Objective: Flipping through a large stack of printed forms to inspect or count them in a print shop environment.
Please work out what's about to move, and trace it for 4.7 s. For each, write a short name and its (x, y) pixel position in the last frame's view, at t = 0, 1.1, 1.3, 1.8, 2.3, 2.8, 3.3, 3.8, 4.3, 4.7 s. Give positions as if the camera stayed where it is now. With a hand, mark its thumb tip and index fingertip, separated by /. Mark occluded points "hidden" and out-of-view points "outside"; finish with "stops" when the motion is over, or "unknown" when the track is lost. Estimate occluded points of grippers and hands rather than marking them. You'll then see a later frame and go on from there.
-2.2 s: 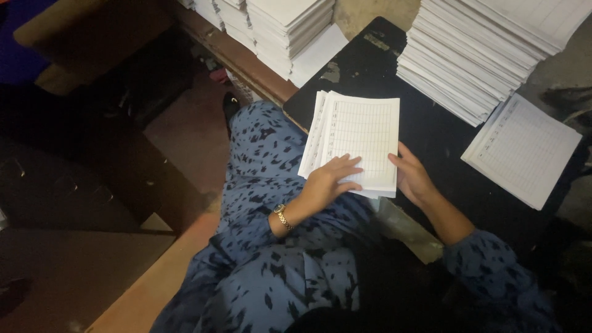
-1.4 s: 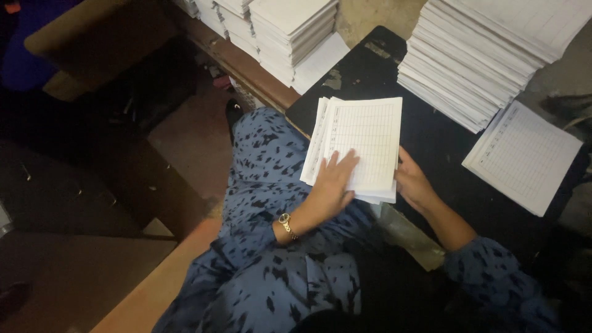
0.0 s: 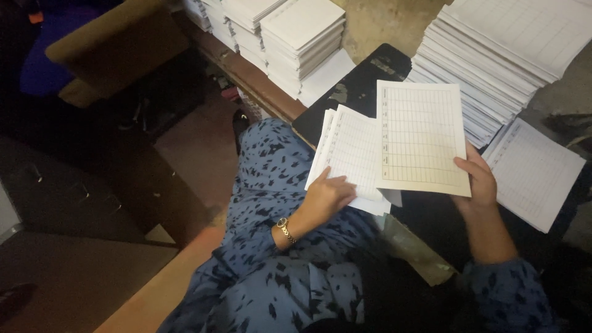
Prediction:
bundle of folded printed forms: (421, 137) (366, 161) (365, 161) (365, 161) (369, 160) (451, 139) (373, 158) (370, 161) (371, 160) (409, 147)
left hand: (356, 198)/(353, 197) (365, 209)/(367, 189) (361, 193)/(364, 186) (359, 190)/(355, 185) (342, 184)/(352, 166) (363, 205)/(357, 179) (367, 209)/(367, 173) (362, 203)/(366, 188) (348, 192)/(360, 167) (322, 175)/(331, 163)
right hand: (454, 159)/(445, 131) (393, 173)/(391, 156) (399, 166)/(390, 155) (412, 162)/(391, 156) (393, 176)/(400, 155) (490, 157)/(483, 122) (396, 175)/(400, 150) (402, 170)/(400, 155) (393, 179)/(401, 155) (435, 167)/(441, 137)

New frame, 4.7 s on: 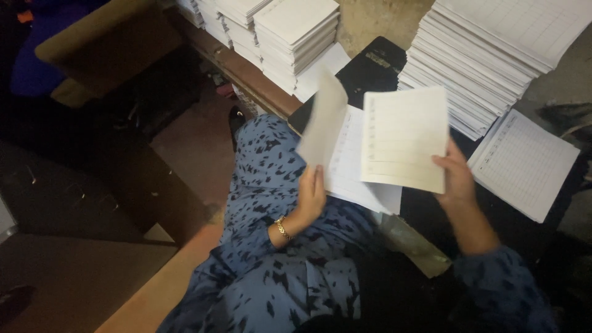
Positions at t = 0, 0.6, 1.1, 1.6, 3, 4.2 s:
bundle of folded printed forms: (405, 139) (372, 152) (369, 155) (368, 154) (368, 153) (379, 151)
left hand: (319, 169)/(328, 157) (325, 169)/(331, 146) (360, 202)/(363, 178) (360, 201)/(362, 180) (349, 176)/(340, 171) (338, 173)/(340, 151)
right hand: (432, 158)/(437, 128) (395, 169)/(401, 143) (390, 172)/(398, 147) (393, 166)/(397, 147) (410, 153)/(395, 147) (399, 167)/(400, 145)

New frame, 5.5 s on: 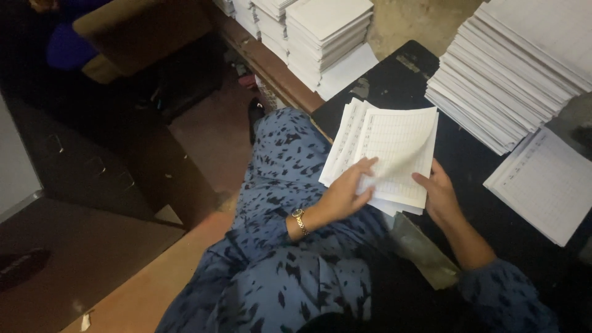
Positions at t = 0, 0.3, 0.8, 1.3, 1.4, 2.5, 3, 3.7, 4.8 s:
bundle of folded printed forms: (396, 157) (411, 152) (446, 141) (394, 155) (392, 158) (393, 158) (397, 157) (396, 157) (419, 145)
left hand: (375, 190)/(373, 176) (346, 170)/(357, 147) (373, 192)/(369, 166) (380, 206)/(383, 180) (377, 202)/(382, 181) (367, 183)/(377, 160) (365, 174)/(364, 171) (366, 177)/(358, 167) (335, 161)/(341, 158)
right hand: (413, 174)/(422, 153) (431, 168)/(443, 147) (467, 169)/(472, 136) (415, 172)/(423, 149) (415, 172)/(422, 152) (416, 173)/(424, 157) (419, 171)/(427, 154) (417, 171)/(425, 155) (423, 169)/(427, 153)

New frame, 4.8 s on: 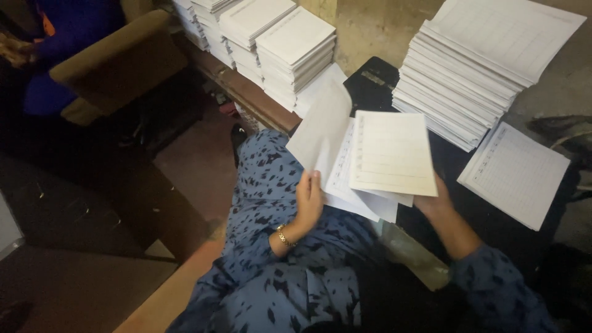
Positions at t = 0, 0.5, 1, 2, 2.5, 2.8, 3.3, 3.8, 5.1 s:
bundle of folded printed forms: (392, 153) (439, 146) (377, 163) (383, 160) (449, 139) (401, 155) (376, 170) stops
left hand: (316, 177)/(322, 173) (357, 208)/(351, 180) (362, 213)/(354, 173) (320, 173)/(324, 174) (349, 197)/(353, 174) (342, 196)/(348, 176) (361, 214)/(365, 190) (359, 206)/(362, 197) (353, 193)/(348, 186)
right hand: (399, 175)/(401, 160) (402, 184)/(403, 168) (393, 178)/(394, 164) (403, 174)/(404, 155) (471, 160)/(473, 128) (422, 168)/(424, 150) (394, 179)/(395, 164) (405, 167)/(394, 166) (413, 167)/(396, 165)

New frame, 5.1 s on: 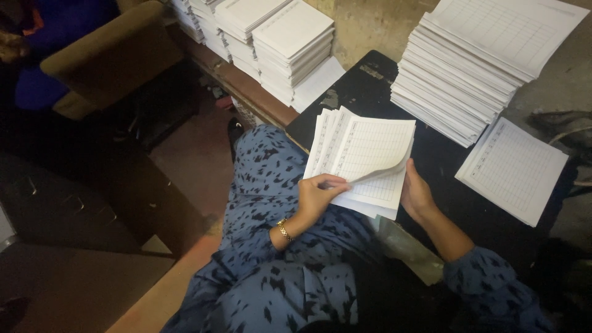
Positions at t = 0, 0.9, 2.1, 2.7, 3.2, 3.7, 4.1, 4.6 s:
bundle of folded printed forms: (373, 163) (372, 163) (372, 161) (374, 163) (426, 140) (380, 155) (376, 162) (373, 164)
left hand: (351, 187)/(346, 179) (349, 183)/(346, 179) (351, 187)/(344, 175) (336, 174)/(345, 164) (328, 185)/(343, 163) (340, 192)/(339, 162) (362, 208)/(363, 180) (347, 185)/(347, 183)
right hand: (412, 160)/(394, 159) (400, 164)/(391, 160) (390, 174)/(390, 162) (390, 170)/(388, 158) (424, 163)/(419, 150) (397, 167)/(396, 154) (393, 170)/(392, 158) (388, 171)/(390, 161)

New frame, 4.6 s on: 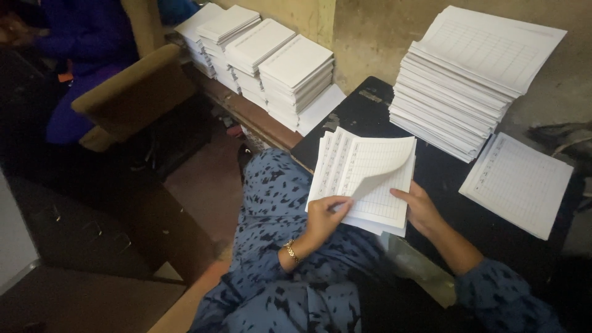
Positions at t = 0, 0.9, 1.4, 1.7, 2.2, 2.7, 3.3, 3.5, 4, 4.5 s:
bundle of folded printed forms: (376, 182) (409, 163) (378, 181) (376, 181) (376, 178) (377, 179) (395, 175) (440, 154) (380, 177) (376, 181)
left hand: (351, 203)/(351, 201) (351, 211)/(356, 199) (366, 223)/(366, 199) (363, 221)/(366, 205) (349, 198)/(354, 192) (345, 198)/(343, 196) (337, 202)/(344, 179) (338, 210)/(351, 192) (355, 206)/(361, 192) (362, 222)/(363, 208)
right hand: (391, 188)/(393, 179) (426, 179)/(429, 159) (393, 187)/(395, 175) (400, 178)/(395, 175) (414, 170)/(399, 171) (395, 189)/(395, 180) (414, 180)/(419, 163) (459, 169)/(465, 149) (396, 187)/(398, 171) (394, 186)/(395, 177)

